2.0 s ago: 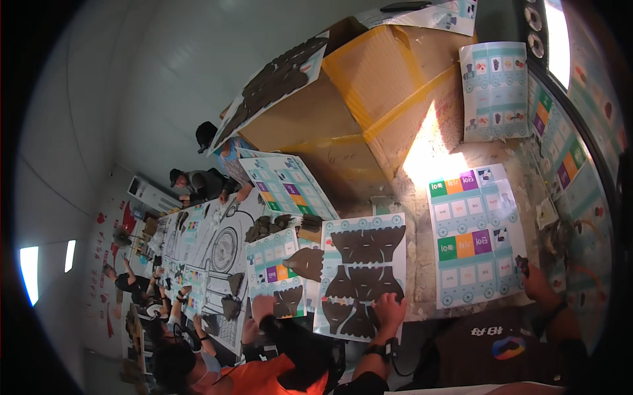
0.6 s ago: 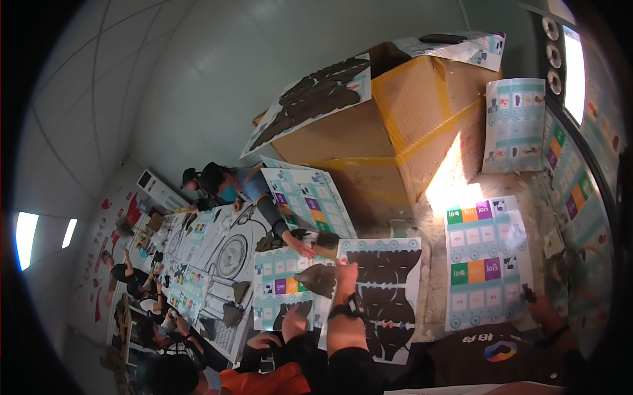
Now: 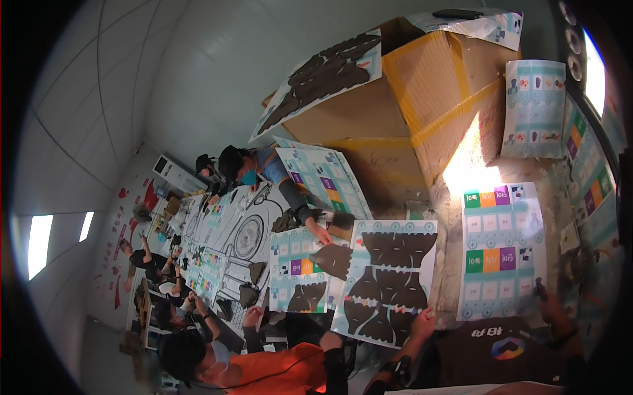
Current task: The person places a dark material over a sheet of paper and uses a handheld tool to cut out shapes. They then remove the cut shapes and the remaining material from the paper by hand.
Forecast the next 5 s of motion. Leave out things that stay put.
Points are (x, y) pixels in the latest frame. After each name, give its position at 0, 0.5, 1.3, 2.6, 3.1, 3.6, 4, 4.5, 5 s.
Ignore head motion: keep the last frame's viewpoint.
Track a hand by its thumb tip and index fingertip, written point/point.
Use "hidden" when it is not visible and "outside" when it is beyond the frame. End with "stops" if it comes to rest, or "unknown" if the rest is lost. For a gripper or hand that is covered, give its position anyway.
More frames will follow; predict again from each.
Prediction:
left hand: (436, 317)/(431, 308) (411, 289)/(403, 281) (411, 266)/(402, 255) (451, 325)/(454, 320) (453, 323)/(456, 319) (455, 322)/(457, 317) (348, 226)/(348, 219) (386, 251)/(385, 246) (406, 309)/(402, 305)

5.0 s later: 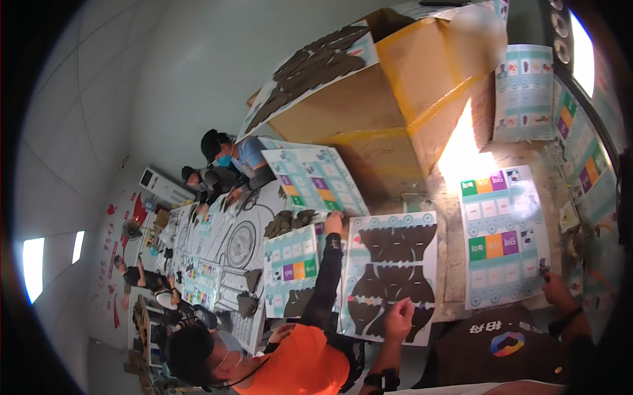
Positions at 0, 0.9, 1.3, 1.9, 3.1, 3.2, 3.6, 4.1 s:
metal spray gun: (545, 274) (547, 270) (546, 270) (545, 269) (548, 278) (551, 281) stops
printed paper sheet with dark cutouts: (392, 276) (392, 276) (391, 277) (389, 277) (457, 262) (471, 249) (492, 243) (499, 247)
dark fan-shaped fabric cutout: (374, 243) (374, 243) (374, 243) (374, 243) (461, 218) (471, 206) (479, 199) (474, 209)
left hand: (413, 304)/(408, 300) (358, 324)/(356, 327) (372, 332)/(371, 335) (385, 334)/(387, 331) (425, 331)/(417, 315) (445, 325)/(440, 307) (450, 303)/(459, 298) (449, 321)/(450, 316)
right hand: (545, 286)/(546, 278) (549, 282)/(549, 277) (547, 283)/(546, 277) (547, 282)/(547, 274) (546, 290)/(547, 285) (549, 292)/(551, 287) (552, 298)/(554, 292) (552, 299)/(554, 287)

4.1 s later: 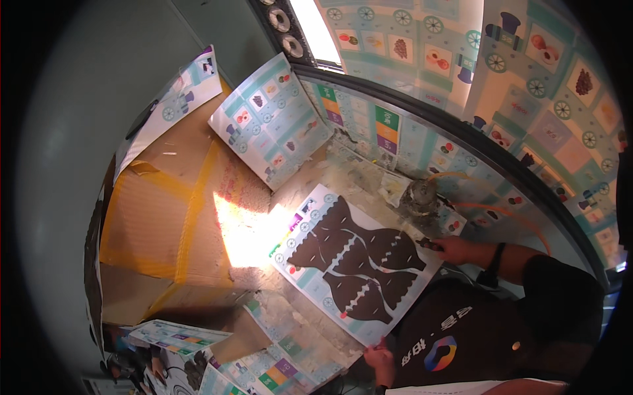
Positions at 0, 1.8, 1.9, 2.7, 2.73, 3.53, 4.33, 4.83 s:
metal spray gun: (429, 244) (419, 260) (412, 259) (387, 250) (388, 251) (359, 240) (358, 221) (423, 265)
printed paper sheet with dark cutouts: (354, 261) (350, 257) (348, 256) (349, 260) (349, 260) (342, 255) stops
left hand: (369, 344)/(367, 339) (379, 317)/(368, 307) (391, 309)/(381, 291) (370, 303)/(349, 289) (370, 304)/(349, 291) (345, 273)/(322, 260) (361, 273)/(341, 257) (388, 280)/(378, 259)
right hand: (438, 256)/(432, 245) (430, 271)/(421, 251) (422, 273)/(413, 254) (401, 260)/(392, 242) (401, 261)/(392, 244) (373, 254)/(365, 238) (365, 231)/(361, 219) (430, 273)/(422, 262)

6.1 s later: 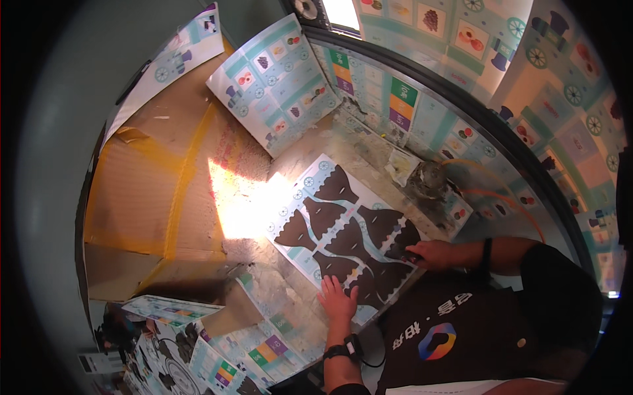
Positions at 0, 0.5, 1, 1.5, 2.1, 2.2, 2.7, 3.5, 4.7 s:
metal spray gun: (404, 254) (392, 261) (366, 238) (411, 188) (424, 181) (424, 181) (402, 182) (353, 190) (356, 199)
left hand: (357, 288)/(333, 277) (370, 294)/(357, 283) (408, 270)/(408, 267) (433, 237)/(438, 238) (439, 228)/(444, 228) (439, 228)/(444, 228) (424, 223)/(430, 224) (332, 223)/(329, 203) (383, 238)/(389, 239)
right hand: (416, 265)/(408, 250) (405, 271)/(403, 277) (372, 250)/(369, 256) (410, 206)/(409, 200) (420, 194)/(420, 193) (420, 194)/(422, 191) (399, 190)/(401, 188) (356, 199)/(359, 200) (360, 207)/(357, 215)

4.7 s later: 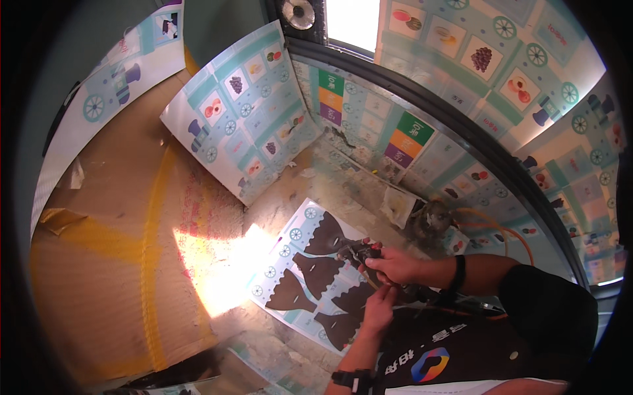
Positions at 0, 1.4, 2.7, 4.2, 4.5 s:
metal spray gun: (360, 254) (339, 262) (336, 268) (339, 263) (332, 264)
dark fan-shaped fabric cutout: (288, 293) (288, 293) (288, 293) (285, 319) (283, 308)
left hand: (390, 287)/(395, 286) (366, 286)/(366, 282) (342, 295)/(319, 285) (322, 315)/(306, 312) (322, 297)/(301, 293)
right hand: (367, 263)/(362, 271) (341, 271)/(341, 268) (340, 276)/(343, 273) (343, 273)/(347, 271) (337, 274)/(340, 272)

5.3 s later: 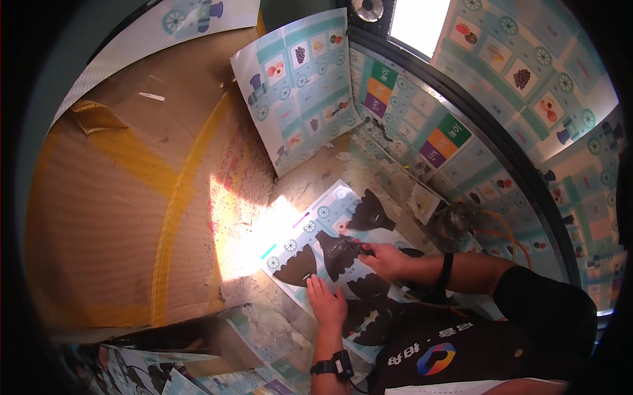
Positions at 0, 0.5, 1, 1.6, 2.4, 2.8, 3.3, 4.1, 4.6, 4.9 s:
metal spray gun: (357, 247) (359, 245) (330, 268) (327, 275) (368, 266) (393, 309) (359, 301) (362, 298) (390, 278) (400, 278)
left hand: (339, 290)/(320, 279) (339, 290)/(321, 279) (347, 293)/(324, 283) (348, 294)/(326, 283) (354, 309)/(332, 297) (373, 348)/(364, 337) (374, 333)/(356, 319) (377, 332)/(357, 317) (384, 326)/(369, 309) (394, 313)/(380, 293)
right hand: (360, 258)/(361, 257) (361, 255)/(363, 253) (337, 276)/(339, 274) (336, 283)/(335, 278) (373, 276)/(374, 273) (400, 316)/(397, 308) (368, 311)/(368, 304) (372, 308)/(371, 301) (397, 289)/(396, 283) (404, 290)/(400, 277)

